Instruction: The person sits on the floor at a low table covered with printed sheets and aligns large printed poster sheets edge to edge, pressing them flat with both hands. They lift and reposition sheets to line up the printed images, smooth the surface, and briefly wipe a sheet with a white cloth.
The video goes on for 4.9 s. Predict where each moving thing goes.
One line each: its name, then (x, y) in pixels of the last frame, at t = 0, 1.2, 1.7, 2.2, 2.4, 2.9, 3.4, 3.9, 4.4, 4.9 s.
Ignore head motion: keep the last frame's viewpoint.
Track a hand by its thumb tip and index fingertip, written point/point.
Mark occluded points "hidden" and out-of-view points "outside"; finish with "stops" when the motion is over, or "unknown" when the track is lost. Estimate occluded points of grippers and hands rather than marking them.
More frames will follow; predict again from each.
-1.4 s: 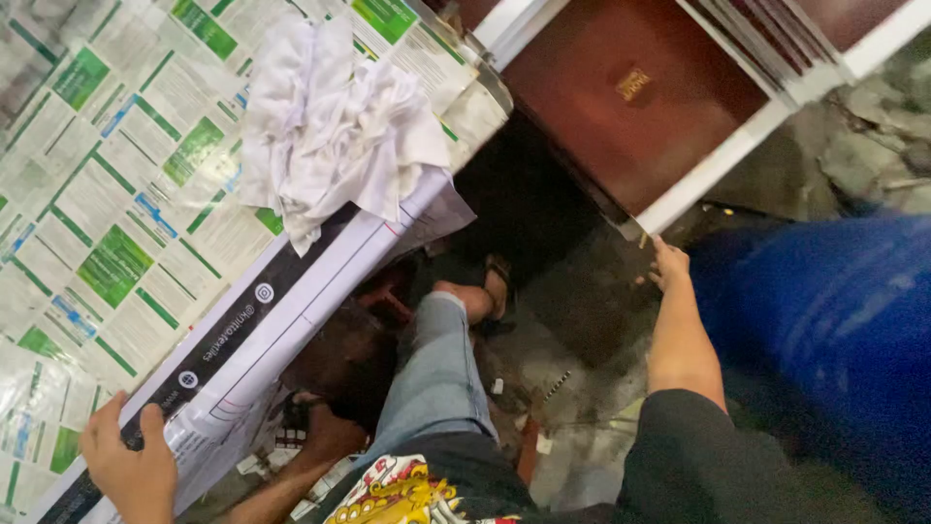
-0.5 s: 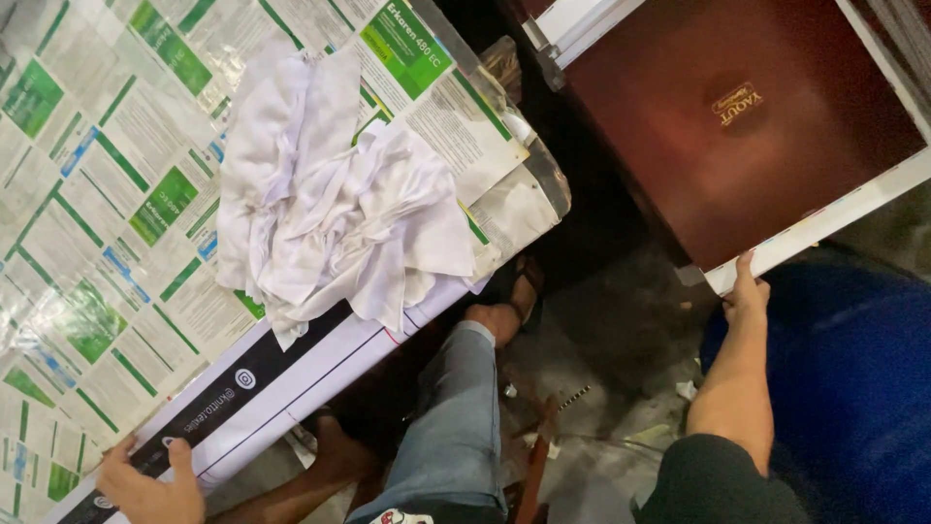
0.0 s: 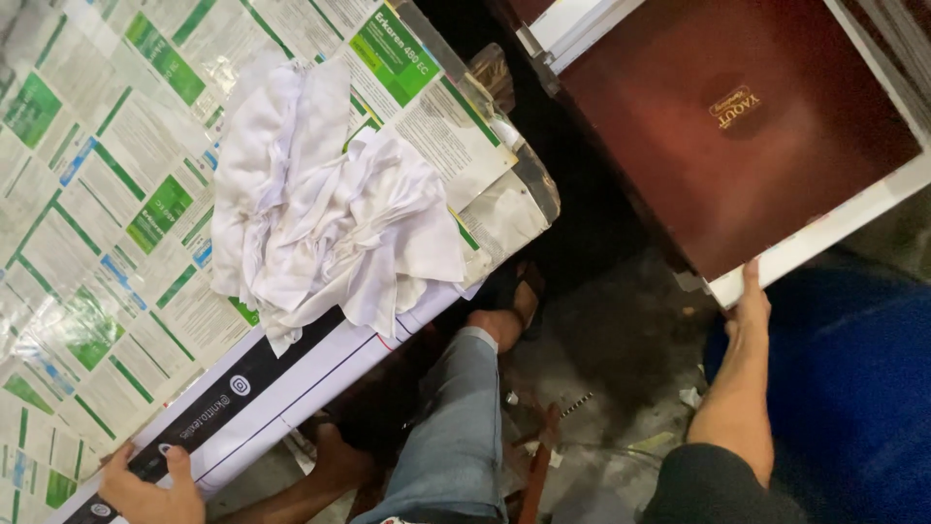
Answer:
stack of maroon printed sheets: (733, 111) (830, 159) (836, 113) (845, 141) (919, 120) outside (264, 116) (137, 293) (143, 117) (157, 86)
left hand: (177, 452)/(132, 457) (748, 167)/(722, 168) (766, 151)/(730, 130) (829, 186)/(779, 134) (918, 224)/(865, 151) outside/(888, 232) (275, 346)/(208, 318) (201, 380)/(207, 354) (188, 242)/(219, 227) (192, 262)/(215, 234)
right hand: (750, 257)/(734, 268) (784, 329)/(752, 315) (815, 329)/(778, 315) (835, 342)/(803, 299) (831, 361)/(825, 313) (820, 286)/(807, 230) (636, 122)/(639, 75) (162, 162)/(238, 144) outside outside

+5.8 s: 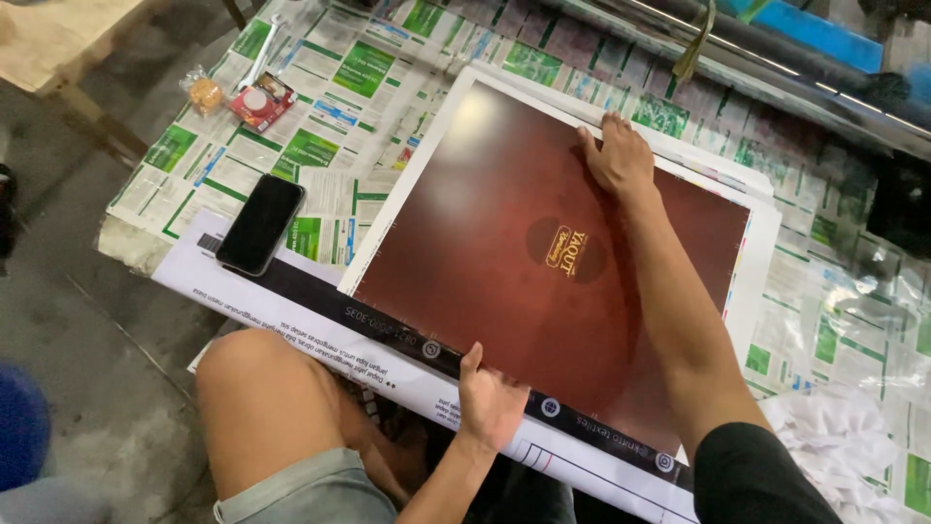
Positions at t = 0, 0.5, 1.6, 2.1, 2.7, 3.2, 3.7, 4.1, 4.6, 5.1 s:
stack of maroon printed sheets: (560, 259) (553, 268) (550, 287) (563, 279) (573, 273) (555, 288) stops
maroon sheet with gold logo: hidden hidden hidden hidden hidden (561, 276) (561, 276) (556, 271) (561, 252) (614, 172)
left hand: (476, 347)/(515, 330) (432, 348)/(504, 314) (463, 355)/(511, 336) (487, 325)/(523, 309) (490, 336)/(527, 314) (305, 317)/(299, 306) (370, 305)/(357, 278) (452, 429)/(453, 416) (482, 418)/(490, 374) (493, 425)/(496, 373)
right hand: (585, 129)/(612, 114) (567, 117)/(601, 88) (568, 129)/(608, 110) (587, 138)/(624, 109) (599, 171)/(632, 144) (560, 371)/(612, 327) (543, 417)/(570, 371) (542, 401)/(544, 360) (541, 381)/(542, 341) (556, 290)/(593, 248)

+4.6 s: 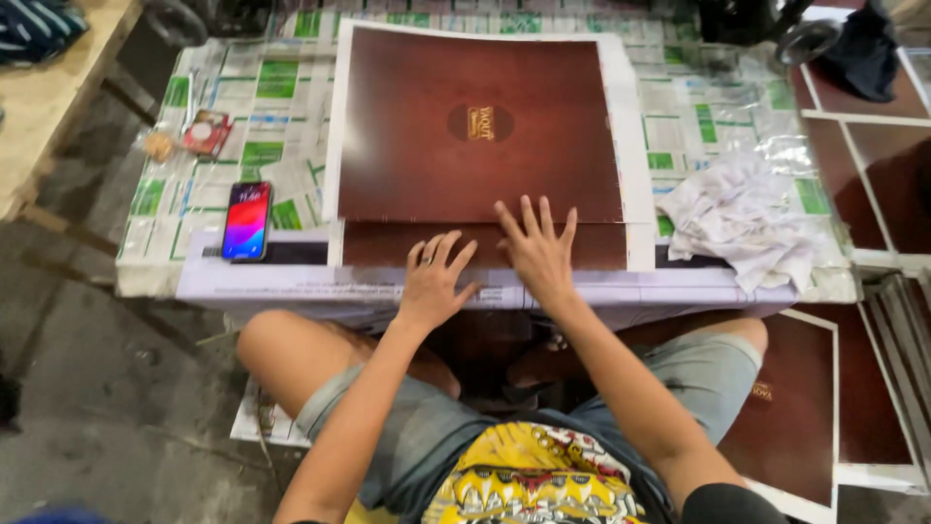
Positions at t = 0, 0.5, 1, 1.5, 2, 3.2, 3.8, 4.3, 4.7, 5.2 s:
maroon sheet with gold logo: (480, 122) (493, 48) (487, 14) (489, 2) (489, 2) hidden hidden hidden hidden hidden
maroon sheet with gold logo: hidden (488, 162) (488, 162) (488, 162) (492, 131) (495, 33) (485, 9) (501, 3) (501, 3) hidden
maroon sheet with gold logo: hidden hidden hidden hidden hidden (491, 167) (491, 167) (491, 167) (497, 139) (496, 86)
left hand: (480, 286)/(470, 247) (490, 281)/(474, 241) (483, 283)/(475, 240) (479, 279)/(473, 236) (491, 294)/(487, 256) (490, 285)/(489, 262) (486, 279)/(482, 247) (487, 277)/(487, 247) (494, 295)/(494, 261) (490, 289)/(494, 261)
right hand: (512, 238)/(499, 205) (494, 169)/(507, 127) (492, 123)/(505, 84) (484, 230)/(498, 175) (538, 234)/(519, 211) (487, 152)/(509, 110) (481, 112)/(502, 72) (506, 291)/(504, 237) (516, 261)/(515, 223) (491, 218)/(503, 174)

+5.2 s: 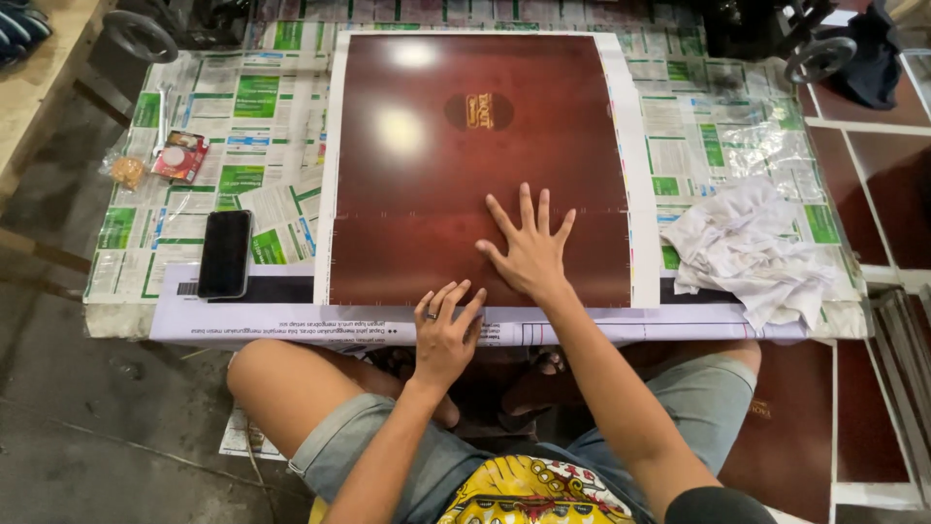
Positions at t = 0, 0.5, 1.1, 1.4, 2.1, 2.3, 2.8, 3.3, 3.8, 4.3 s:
maroon sheet with gold logo: (479, 112) (480, 65) (466, 26) (485, 1) (485, 1) hidden hidden hidden hidden hidden
maroon sheet with gold logo: hidden (484, 195) (484, 195) (484, 195) (484, 195) (507, 205) (487, 139) (492, 64) (485, 34) (486, 37)
left hand: (477, 319)/(481, 291) (483, 322)/(474, 284) (464, 311)/(469, 280) (468, 306)/(472, 274) (480, 320)/(490, 290) (491, 321)/(494, 311) (464, 296)/(457, 248) (464, 320)/(456, 248) (462, 323)/(455, 252) (462, 322)/(454, 256)
right hand: (479, 243)/(491, 196) (478, 183)/(494, 140) (470, 134)/(487, 92) (465, 142)/(478, 97) (540, 337)/(514, 275) (556, 302)/(531, 261) (493, 270)/(503, 224) (488, 180)/(505, 137) (485, 144)/(504, 102) (493, 296)/(505, 236)

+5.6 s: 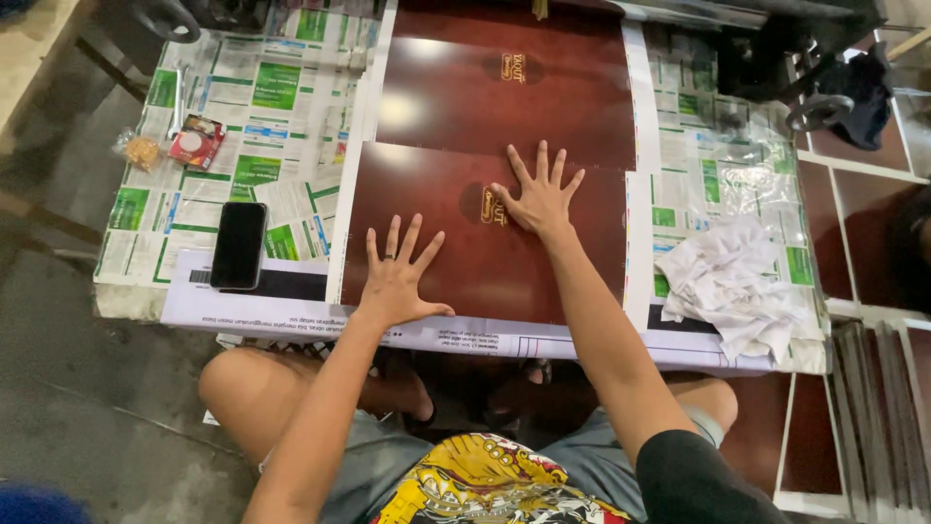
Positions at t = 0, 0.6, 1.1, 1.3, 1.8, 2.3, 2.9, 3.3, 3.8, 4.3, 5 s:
maroon sheet with gold logo: (512, 68) (501, 30) (513, 20) (513, 20) (513, 20) hidden hidden hidden hidden hidden hidden
maroon sheet with gold logo: (493, 215) (493, 215) (493, 215) (499, 205) (510, 151) (510, 69) (498, 30) (512, 17) (512, 17) hidden hidden
maroon sheet with gold logo: hidden hidden hidden hidden hidden (487, 200) (487, 200) (487, 200) (494, 194) (492, 188) (499, 123)
left hand: (453, 314)/(441, 234) (449, 314)/(434, 231) (437, 314)/(456, 250) (445, 313)/(455, 267) (453, 301)/(438, 243) (441, 320)/(437, 237) (434, 317)/(427, 235) (434, 311)/(431, 229) (437, 283)/(426, 233) (438, 272)/(428, 237) (440, 309)/(444, 274)
right hand: (490, 188)/(511, 146) (485, 144)/(505, 102) (491, 308)/(510, 250) (533, 314)/(512, 268) (498, 276)/(514, 233) (495, 190)/(514, 147) (489, 138)/(507, 98) (475, 306)/(486, 244) (529, 273)/(510, 251) (518, 275)/(510, 247) (494, 246)/(513, 202)

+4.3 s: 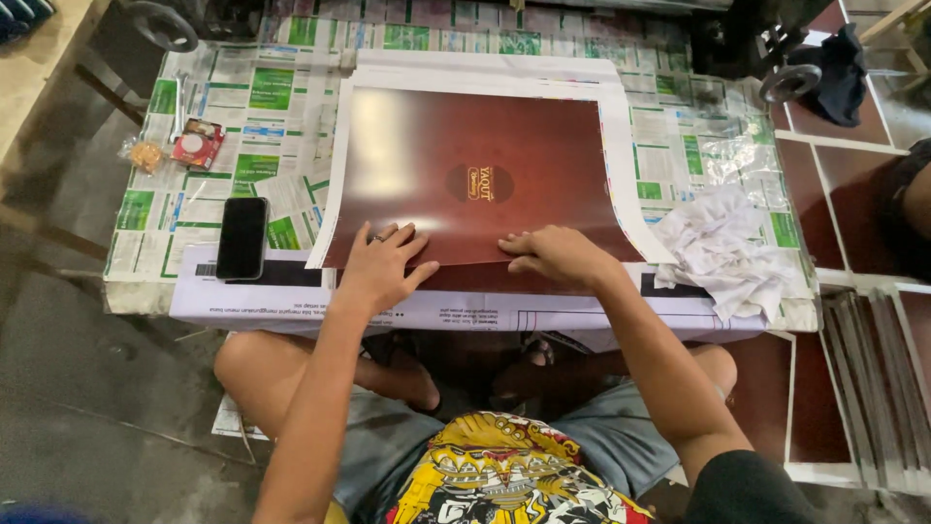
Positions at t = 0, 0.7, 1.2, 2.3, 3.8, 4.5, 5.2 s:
maroon sheet with gold logo: (480, 182) (484, 126) (487, 68) (494, 42) hidden hidden hidden
maroon sheet with gold logo: hidden hidden (483, 201) (483, 201) (500, 75) (490, 36) (507, 27)
maroon sheet with gold logo: hidden hidden hidden hidden (487, 197) (487, 197) (498, 182)
left hand: (435, 270)/(423, 239) (438, 309)/(441, 274) (442, 314)/(439, 263) (437, 307)/(439, 256) (444, 311)/(430, 246) (441, 302)/(425, 239) (441, 294)/(443, 267)
right hand: (511, 268)/(502, 244) (487, 247)/(503, 203) (492, 179)/(509, 139) (507, 313)/(503, 262) (495, 193)/(511, 152) (490, 142)/(508, 104) (545, 259)/(524, 232)

